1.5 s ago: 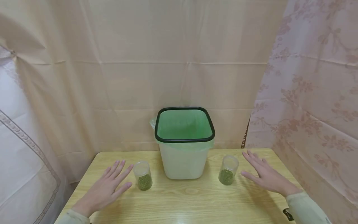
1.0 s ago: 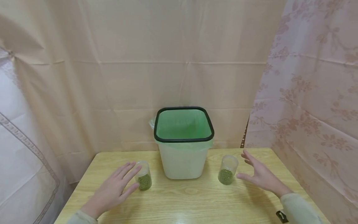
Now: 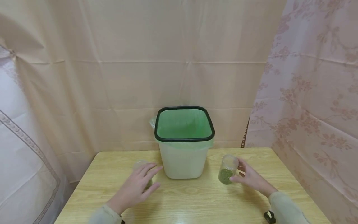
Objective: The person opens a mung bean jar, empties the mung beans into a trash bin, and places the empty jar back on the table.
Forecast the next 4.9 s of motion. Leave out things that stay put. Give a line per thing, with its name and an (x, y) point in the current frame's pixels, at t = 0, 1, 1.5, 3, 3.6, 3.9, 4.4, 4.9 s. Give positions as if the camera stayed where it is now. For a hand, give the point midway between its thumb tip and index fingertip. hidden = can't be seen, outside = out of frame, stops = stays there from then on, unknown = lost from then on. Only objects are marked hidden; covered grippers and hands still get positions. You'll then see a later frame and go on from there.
clear plastic mung bean jar: (228, 170) (227, 171) (227, 172) (215, 174) (208, 176) (205, 179) (203, 181) (202, 182)
clear round jar lid: (230, 161) (229, 161) (229, 162) (214, 167) (204, 171) (199, 173) (195, 176) (193, 178)
left hand: (162, 175) (181, 174) (183, 177) (196, 179) stops
right hand: (233, 167) (227, 169) (225, 172) (214, 174) (207, 179) (203, 181) stops

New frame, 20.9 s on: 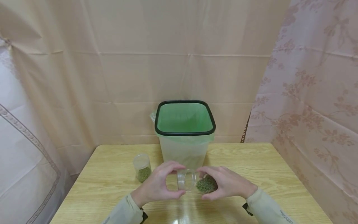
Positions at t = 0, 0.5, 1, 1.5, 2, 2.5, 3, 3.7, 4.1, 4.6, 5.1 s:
clear round jar lid: (181, 180) (179, 179) (179, 179) (176, 174) (174, 172) (168, 176) (163, 182) (156, 200) (150, 204) stops
left hand: (186, 179) (182, 180) (181, 182) (178, 174) (175, 173) (170, 177) (164, 182) (158, 198) (154, 203) (151, 203) (150, 204)

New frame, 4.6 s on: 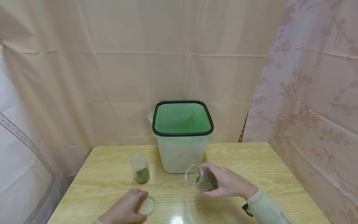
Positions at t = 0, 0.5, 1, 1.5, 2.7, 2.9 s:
clear plastic mung bean jar: (201, 179) (203, 178) (204, 174) (208, 169) (215, 143) hidden
left hand: (149, 205) (148, 205) (150, 203) (153, 187) (155, 134) unknown
right hand: (200, 181) (202, 181) (203, 175) (206, 170) (214, 146) unknown

